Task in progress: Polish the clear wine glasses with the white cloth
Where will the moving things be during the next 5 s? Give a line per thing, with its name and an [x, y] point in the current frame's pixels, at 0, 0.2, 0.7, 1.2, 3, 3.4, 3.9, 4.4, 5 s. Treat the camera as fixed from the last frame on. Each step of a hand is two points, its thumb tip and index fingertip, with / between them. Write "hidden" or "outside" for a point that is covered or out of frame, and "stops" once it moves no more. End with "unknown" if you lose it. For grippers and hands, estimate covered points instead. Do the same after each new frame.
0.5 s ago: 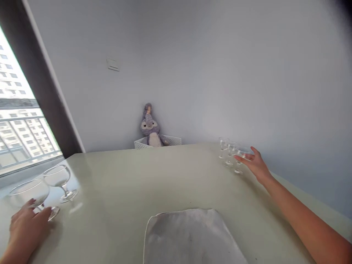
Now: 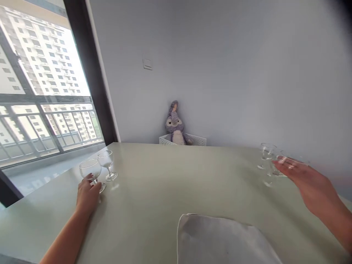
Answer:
clear wine glass: [277, 169] [209, 158] [130, 151] [118, 156] stops
clear wine glass: [272, 157] [272, 157] hidden hidden [275, 159] [192, 142] [131, 147] [127, 150] [122, 151]
left hand: [100, 183]/[95, 175] [101, 183]/[97, 174] [101, 186]/[98, 175] [102, 186]/[98, 175] [125, 188]/[127, 181] [126, 188]/[133, 188] [124, 192]/[130, 193] [128, 193]/[131, 196] [127, 191]/[130, 195]
right hand: [276, 166]/[274, 160] [208, 154]/[213, 147] [125, 150]/[132, 143] [111, 155]/[122, 144] [273, 153]/[283, 153] [194, 131]/[196, 128] [127, 141]/[131, 138] [124, 142]/[126, 139] [127, 141]/[130, 138]

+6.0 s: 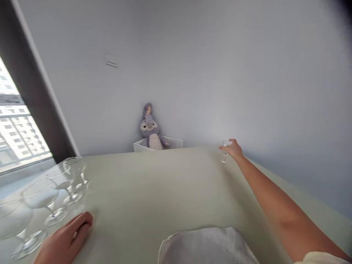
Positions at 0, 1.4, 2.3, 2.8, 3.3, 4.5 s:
clear wine glass: [226, 150] [95, 163] [91, 165] stops
white cloth: [205, 248] [205, 248] [205, 248] [205, 248] [193, 249] [184, 231]
left hand: [88, 224]/[88, 227] [83, 230]/[86, 235] [85, 228]/[88, 233] [86, 225]/[88, 228] [92, 223]/[95, 221] [174, 256]/[170, 218]
right hand: [219, 147]/[229, 141] [90, 151]/[94, 149] [125, 150]/[124, 146] [192, 260]/[173, 230] outside/[163, 240] [214, 225]/[202, 199]

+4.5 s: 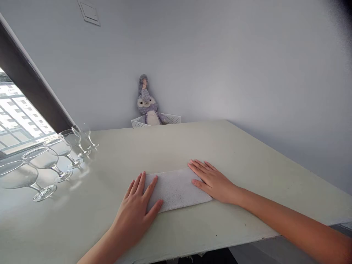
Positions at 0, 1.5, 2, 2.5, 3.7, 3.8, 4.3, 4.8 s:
clear wine glass: [23, 179] [23, 179] [18, 183] [127, 152] [178, 156] [178, 159] [168, 167] [155, 191]
white cloth: [176, 190] [168, 189] [174, 188] [213, 140] [196, 152] [195, 157] [189, 158] [175, 173]
left hand: [158, 202]/[157, 177] [25, 201]/outside [35, 186]/[29, 186] [124, 162]/[125, 155] [161, 161]/[168, 148] [162, 163]/[169, 152] [151, 175]/[158, 159] [145, 200]/[144, 201]
right hand: [195, 182]/[188, 164] [199, 192]/[184, 191] [202, 194]/[195, 192] [228, 122]/[215, 125] [193, 138]/[191, 152] [198, 140]/[190, 151] [203, 134]/[184, 168] [181, 198]/[169, 199]

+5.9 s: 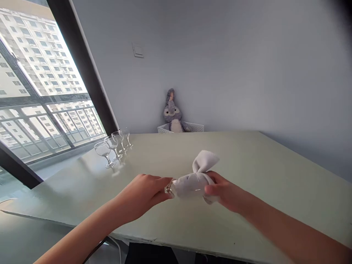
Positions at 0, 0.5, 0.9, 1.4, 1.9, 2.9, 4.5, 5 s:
clear wine glass: [183, 188] [186, 198] [189, 188] [209, 164] [264, 134] [266, 133] [256, 132] [256, 132]
white cloth: [199, 178] [209, 184] [241, 193] [221, 190] [264, 146] [261, 144] [266, 164] hidden
left hand: [174, 195]/[169, 196] [179, 205]/[171, 210] [183, 198]/[182, 200] [209, 172]/[208, 171] [208, 175]/[210, 166] [206, 178]/[209, 168] [189, 158]/[190, 144] [110, 158]/[86, 155]
right hand: [205, 185]/[191, 188] [206, 199]/[198, 211] [237, 168]/[231, 181] [218, 166]/[212, 158] [257, 132]/[260, 131] [264, 128]/[267, 127] [268, 169]/[274, 159] unknown

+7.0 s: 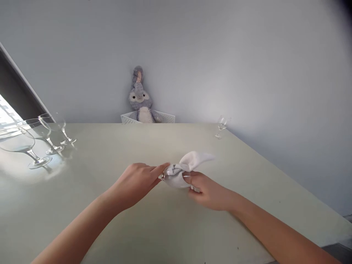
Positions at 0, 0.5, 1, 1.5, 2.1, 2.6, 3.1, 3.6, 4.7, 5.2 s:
clear wine glass: [176, 176] [176, 169] [183, 177] [175, 163] [174, 158] [179, 163] [184, 168] [157, 154] [168, 161] [167, 159]
white cloth: [188, 167] [190, 162] [189, 173] [198, 149] [181, 161] [186, 155] [187, 161] [187, 152] [183, 187] [184, 180]
left hand: [156, 176]/[169, 167] [157, 173]/[166, 164] [154, 176]/[171, 165] [169, 173]/[168, 182] [175, 168]/[169, 182] [163, 174]/[164, 181] [171, 180]/[166, 185] [157, 156]/[159, 147] [174, 164]/[171, 153] [170, 162]/[169, 152]
right hand: [189, 190]/[179, 192] [195, 186]/[181, 181] [205, 191]/[187, 184] [209, 152]/[203, 146] [195, 155]/[180, 155] [182, 176]/[167, 166] [197, 151]/[187, 155] [200, 152]/[189, 150] [180, 181]/[175, 184] [186, 170]/[183, 179]

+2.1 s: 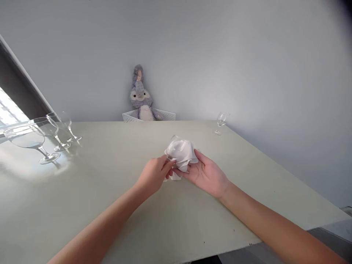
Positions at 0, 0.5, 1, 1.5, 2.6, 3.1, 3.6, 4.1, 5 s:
clear wine glass: [175, 152] [180, 157] [184, 161] [159, 148] [170, 154] [169, 153] [167, 157] [169, 156] [170, 154]
white cloth: [181, 155] [186, 149] [187, 154] [187, 146] [183, 177] [184, 171] [188, 181] [189, 185] [181, 177]
left hand: [175, 161]/[170, 174] [164, 168]/[165, 174] [172, 172]/[168, 177] [158, 149]/[161, 142] [175, 156]/[171, 147] [171, 154]/[170, 146] [167, 153]/[175, 156] [165, 152]/[175, 155] [181, 165]/[165, 153]
right hand: [194, 148]/[180, 149] [182, 168]/[168, 159] [196, 146]/[187, 149] [199, 146]/[189, 144] [180, 172]/[175, 175] [186, 162]/[182, 171] [187, 177]/[189, 178] [188, 177]/[197, 185] [182, 165]/[179, 175]

